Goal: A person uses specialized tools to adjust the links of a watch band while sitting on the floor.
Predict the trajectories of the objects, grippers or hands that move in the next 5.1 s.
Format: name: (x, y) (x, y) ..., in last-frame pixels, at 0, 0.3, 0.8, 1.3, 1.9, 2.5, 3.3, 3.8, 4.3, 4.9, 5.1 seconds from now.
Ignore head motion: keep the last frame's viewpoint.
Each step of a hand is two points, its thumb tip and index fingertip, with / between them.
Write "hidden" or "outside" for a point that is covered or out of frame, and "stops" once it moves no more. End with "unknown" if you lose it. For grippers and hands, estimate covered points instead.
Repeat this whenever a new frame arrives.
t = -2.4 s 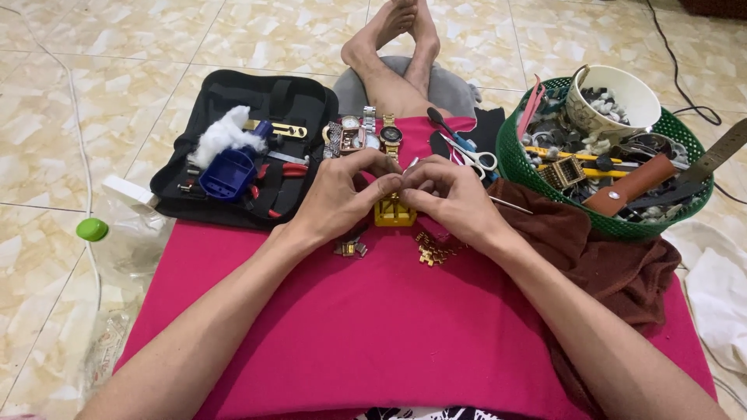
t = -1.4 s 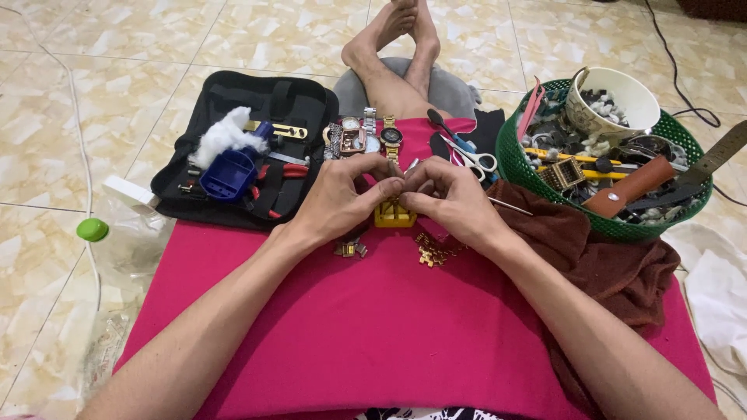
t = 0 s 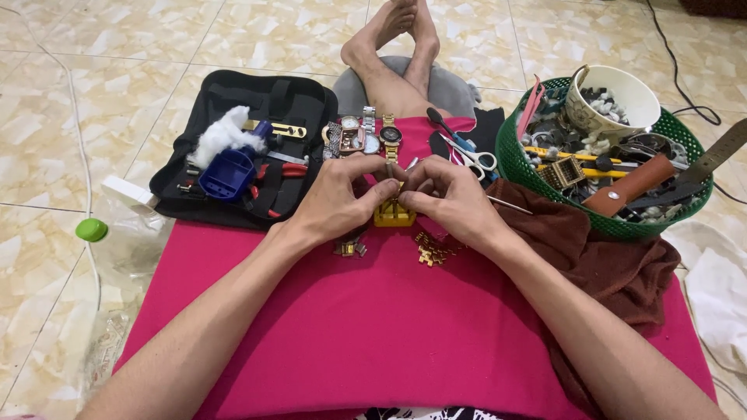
small watchmaker's hammer: (491, 198) (491, 198) (491, 198) (491, 198) (491, 198) (430, 158) (424, 167) (439, 154) (422, 172) (441, 152) (439, 156)
wristwatch with metal link band: (391, 201) (391, 201) (391, 200) hidden hidden (378, 189) (372, 191) (371, 191) (371, 191) (388, 198) (389, 197)
left hand: (395, 184)/(403, 179) (393, 182)/(403, 178) (394, 182)/(397, 184) (397, 187)/(391, 191) (403, 191)/(393, 189) (400, 191)/(397, 189) (400, 196)/(395, 190) (402, 195)/(395, 190) (401, 196)/(393, 191) (394, 190)/(394, 190) (393, 189)/(398, 183)
right hand: (408, 201)/(408, 197) (408, 201)/(409, 197) (408, 200)/(408, 196) (408, 201)/(403, 194) (411, 196)/(404, 186) (439, 163)/(431, 158) (435, 167)/(424, 166) (453, 154)/(441, 153) (435, 171)/(422, 175) (453, 156)/(443, 152) (451, 158)/(441, 155)

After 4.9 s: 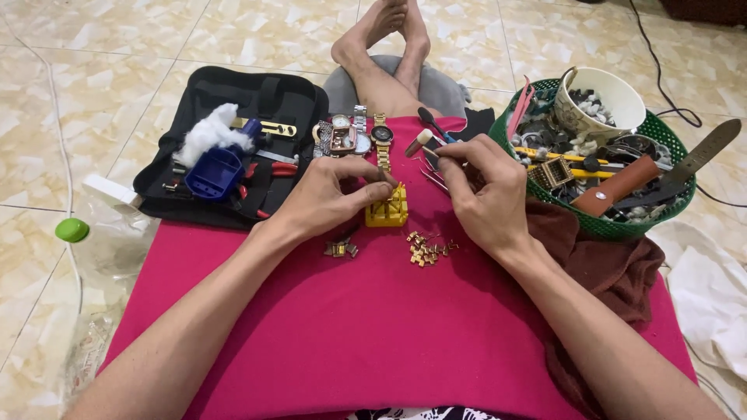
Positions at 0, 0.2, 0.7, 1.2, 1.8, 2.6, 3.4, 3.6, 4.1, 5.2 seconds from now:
small watchmaker's hammer: (434, 153) (432, 156) (426, 161) (425, 159) (420, 167) (442, 146) (436, 146) (424, 161) (437, 145) (430, 149)
wristwatch with metal link band: (381, 198) (382, 197) (381, 203) (382, 204) (364, 194) stops
right hand: (446, 156)/(436, 152) (444, 159)/(434, 155) (444, 163)/(431, 161) (440, 160)/(428, 161) (432, 167)/(426, 170) (459, 149)/(444, 150) (451, 155)/(440, 155) (446, 167)/(432, 166) (453, 148)/(440, 148) (447, 151)/(438, 156)

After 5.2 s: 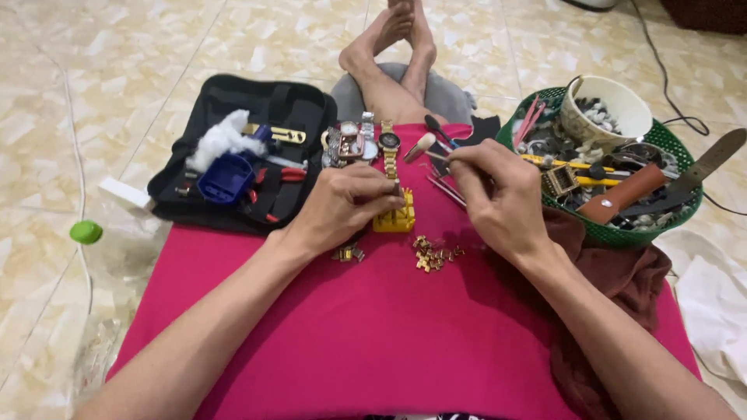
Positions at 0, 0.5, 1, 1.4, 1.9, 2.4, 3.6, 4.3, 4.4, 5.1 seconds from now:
small watchmaker's hammer: (439, 156) (423, 185) (491, 198) stops
wristwatch with metal link band: (370, 199) (374, 198) (378, 189) (377, 199) (383, 200) (385, 200) (387, 198) stops
thin metal pin punch: (397, 189) (395, 189) (393, 174) (415, 171) (405, 178) (404, 179) (404, 180) (400, 183) (400, 182) hidden
left hand: (398, 200)/(399, 194) (398, 201)/(402, 189) (399, 197)/(403, 184) (385, 205)/(391, 202) (391, 203)/(387, 204) (389, 203)/(385, 205) stops
right hand: (454, 158)/(446, 163) (435, 187)/(432, 181) (400, 180)/(398, 169) (423, 163)/(418, 160) (409, 180)/(404, 169) (408, 179)/(403, 167) (408, 182)/(400, 171) (407, 187)/(398, 175) (404, 186)/(396, 173) (398, 188)/(390, 178)

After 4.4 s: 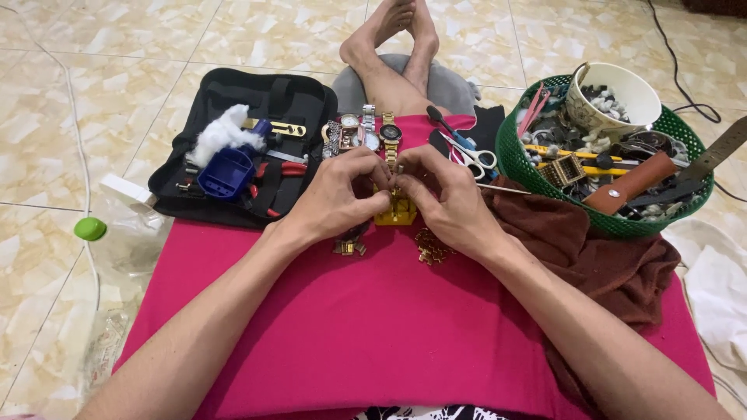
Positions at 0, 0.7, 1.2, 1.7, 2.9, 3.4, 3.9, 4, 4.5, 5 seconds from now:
yellow watch band holder block: (396, 209) (396, 209) (396, 209) (396, 209) (396, 209) (397, 203) (389, 191) (389, 186) (386, 187) (387, 202)
wristwatch with metal link band: (391, 191) (390, 189) (388, 190) (390, 192) (376, 152) (365, 139) (354, 139) stops
left hand: (387, 194)/(383, 195) (386, 197)/(379, 197) (379, 199)/(380, 194) (384, 198)/(381, 197) (381, 168)/(384, 174) (372, 154)/(376, 165) (360, 146)/(362, 163) stops
right hand: (402, 177)/(393, 163) (395, 179)/(387, 169) (397, 181)/(393, 171) (399, 184)/(393, 177) (399, 187)/(394, 159) (410, 221)/(386, 147) (398, 195)/(398, 153) (398, 191)/(399, 154) (395, 191)/(394, 170) (401, 179)/(391, 174)

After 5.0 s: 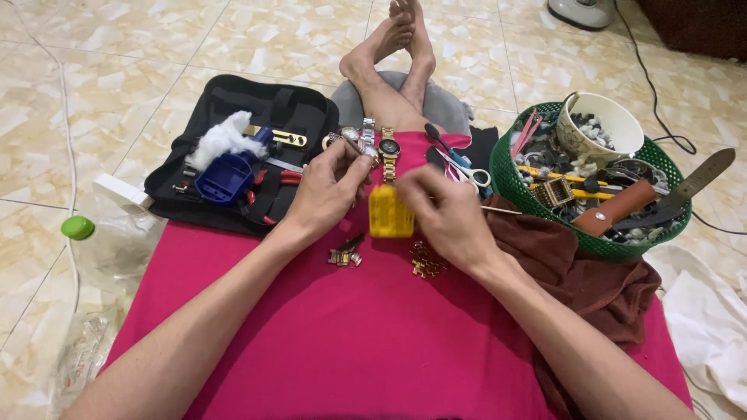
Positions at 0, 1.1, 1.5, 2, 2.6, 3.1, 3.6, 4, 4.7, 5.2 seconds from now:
yellow watch band holder block: (390, 211) (385, 185) (385, 185) (385, 184) (391, 210) (402, 192) (399, 198) (400, 217) (393, 216) (393, 216)
wristwatch with metal link band: (356, 147) (358, 149) (365, 153) (366, 150) (360, 141) (366, 143) (364, 142) (368, 141) (382, 181) (380, 189)
left hand: (368, 160)/(369, 174) (370, 165)/(366, 176) (375, 174)/(374, 184) (377, 169)/(374, 177) (365, 152)/(369, 161) (372, 155)/(375, 164) (368, 154)/(371, 160) (374, 160)/(375, 164) (393, 191)/(394, 186) (393, 193)/(400, 186)
right hand: (405, 189)/(395, 184) (422, 227)/(424, 228) (433, 240)/(417, 244) (403, 203)/(391, 148) (400, 237)/(389, 191) (406, 218)/(398, 162) (403, 211)/(403, 177) (393, 232)/(403, 201) (398, 184)/(393, 172) (397, 188)/(390, 179)

